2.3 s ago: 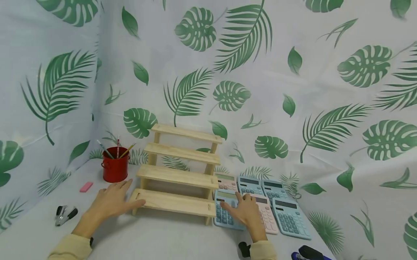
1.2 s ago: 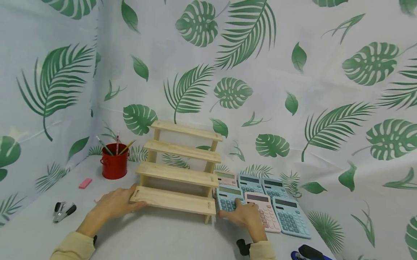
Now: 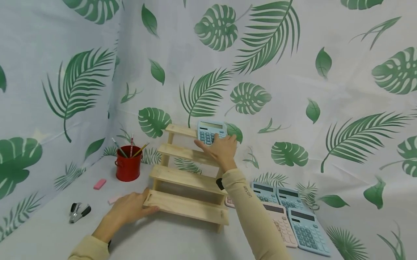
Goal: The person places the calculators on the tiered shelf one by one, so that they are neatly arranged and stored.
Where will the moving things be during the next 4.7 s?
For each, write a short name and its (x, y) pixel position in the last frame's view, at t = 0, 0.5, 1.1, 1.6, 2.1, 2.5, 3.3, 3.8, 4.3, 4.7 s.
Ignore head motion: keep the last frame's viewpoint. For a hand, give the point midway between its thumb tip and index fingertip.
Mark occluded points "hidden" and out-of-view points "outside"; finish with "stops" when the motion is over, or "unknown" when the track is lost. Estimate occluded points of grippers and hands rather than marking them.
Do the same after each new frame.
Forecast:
light blue calculator: (212, 134) (193, 129) stops
pink calculator: (279, 225) (279, 225) (279, 225) (279, 225) (276, 221) (269, 220) (269, 210) (263, 167) (239, 139) (226, 136)
right hand: (213, 137) (196, 134) (205, 138) (255, 186) (274, 221) (266, 222) (271, 213) (266, 172) (241, 144) (227, 138)

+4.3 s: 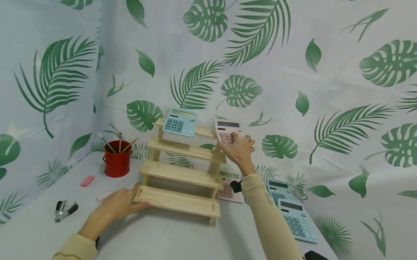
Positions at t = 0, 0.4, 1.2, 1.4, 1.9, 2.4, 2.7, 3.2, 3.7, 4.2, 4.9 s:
pink calculator: (230, 134) (217, 130) (212, 129) stops
light blue calculator: (297, 220) (297, 220) (297, 220) (297, 220) (297, 220) (296, 218) (295, 217) (265, 183) (228, 167) (211, 158) (198, 151)
right hand: (232, 138) (219, 132) (223, 134) (236, 148) (273, 182) (295, 206) (294, 209) (267, 178) (231, 164) (215, 155) (198, 154)

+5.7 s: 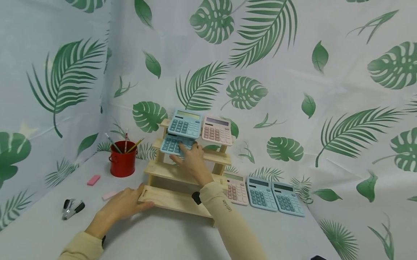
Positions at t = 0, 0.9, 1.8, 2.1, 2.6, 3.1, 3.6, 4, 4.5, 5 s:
pink calculator: (236, 191) (236, 191) (233, 187) (233, 188) (234, 189) (253, 173) (225, 164) (213, 157) (210, 150) (209, 151)
right hand: (182, 149) (214, 162) (232, 190) (232, 194) (233, 192) (255, 175) (229, 169) (217, 162) (209, 154) (209, 149)

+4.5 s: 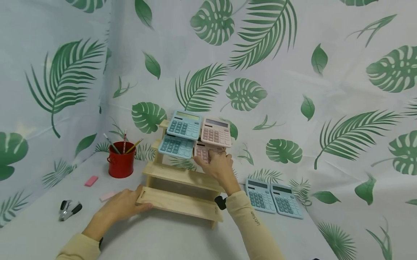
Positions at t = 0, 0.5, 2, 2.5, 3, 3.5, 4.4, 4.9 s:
light blue calculator: (261, 196) (261, 196) (251, 192) (249, 191) (238, 186) (208, 184) (172, 170) (169, 170)
right hand: (208, 155) (209, 151) (251, 192) (251, 191) (242, 190) (213, 189) (178, 176) (192, 181)

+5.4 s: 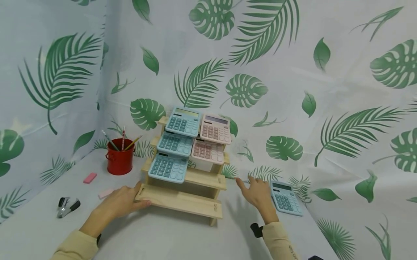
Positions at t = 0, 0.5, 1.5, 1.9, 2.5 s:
light blue calculator: (285, 199) (284, 196) (258, 185) (236, 190) (206, 180)
right hand: (250, 178) (285, 194) (265, 188) (245, 194) (212, 186)

